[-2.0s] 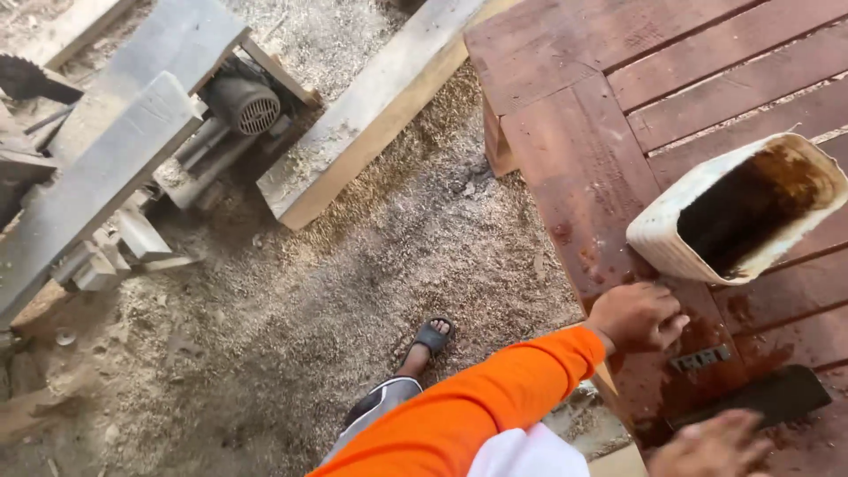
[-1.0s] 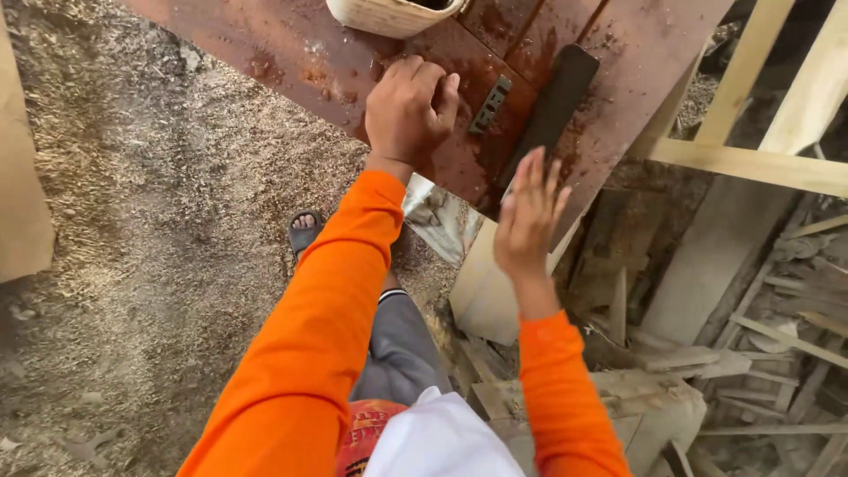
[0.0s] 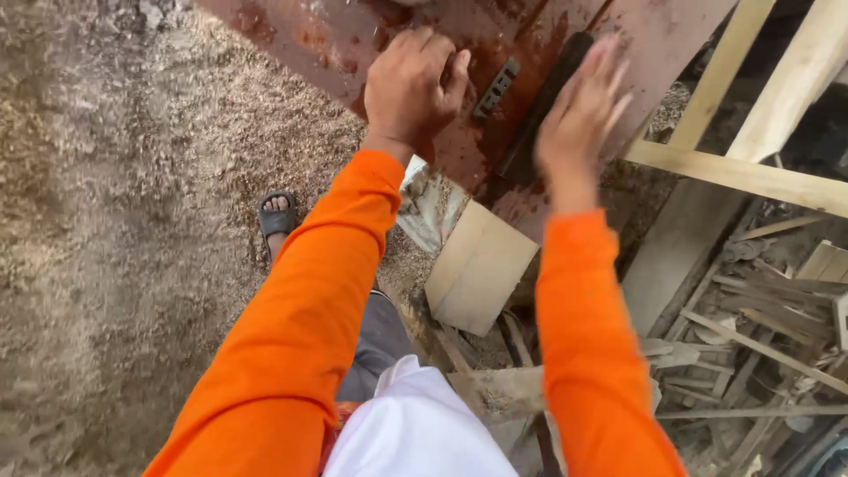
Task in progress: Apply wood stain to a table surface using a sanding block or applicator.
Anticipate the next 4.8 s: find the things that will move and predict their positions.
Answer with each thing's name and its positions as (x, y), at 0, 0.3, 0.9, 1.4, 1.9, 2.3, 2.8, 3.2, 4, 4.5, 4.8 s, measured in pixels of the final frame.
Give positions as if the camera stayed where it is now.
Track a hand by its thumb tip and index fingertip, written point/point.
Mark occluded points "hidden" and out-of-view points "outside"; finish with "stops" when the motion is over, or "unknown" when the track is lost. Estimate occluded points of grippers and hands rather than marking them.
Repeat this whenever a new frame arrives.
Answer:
left hand: (463, 50)/(447, 58) (456, 40)/(436, 52) (469, 42)/(451, 51) (473, 47)/(452, 57) (476, 42)/(454, 53) (474, 34)/(454, 45) (474, 33)/(455, 45) (476, 34)/(454, 44) (471, 22)/(451, 29) (475, 14)/(453, 25) (471, 7)/(448, 18)
right hand: (572, 69)/(604, 29) (505, 177)/(521, 136) (582, 64)/(608, 21) (599, 57)/(625, 18) (584, 65)/(612, 27) (598, 50)/(626, 8) (578, 75)/(594, 31) (591, 65)/(615, 23) (599, 33)/outside (606, 36)/outside (536, 119)/(556, 76)

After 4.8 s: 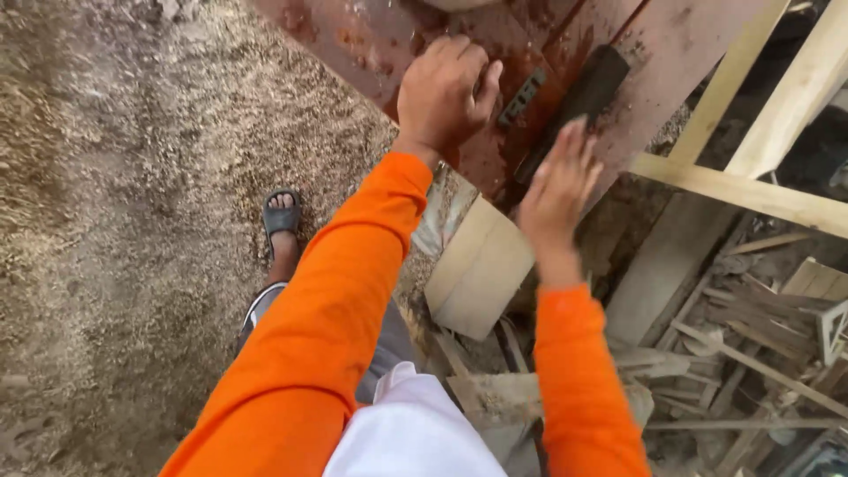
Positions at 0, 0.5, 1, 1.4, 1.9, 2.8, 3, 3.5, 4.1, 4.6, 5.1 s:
small thin metal blade: hidden hidden hidden hidden hidden (305, 184) (315, 194) (356, 206) (593, 152) hidden hidden
left hand: (500, 58)/(478, 66) (494, 63)/(473, 75) (497, 100)/(479, 108) (495, 81)/(474, 90) (492, 75)/(474, 83) (289, 185)/(300, 180) (304, 188)/(309, 196) (343, 191)/(346, 189) (481, 157)/(473, 147) (524, 97)/(502, 97) (515, 96)/(494, 101)
right hand: (547, 158)/(569, 121) (570, 125)/(598, 84) (583, 126)/(610, 92) (529, 231)/(540, 199) outside (328, 185)/(335, 181) (329, 217)/(336, 206) (374, 219)/(386, 217) (580, 175)/(597, 158) (566, 167)/(591, 135) (597, 124)/(626, 90)

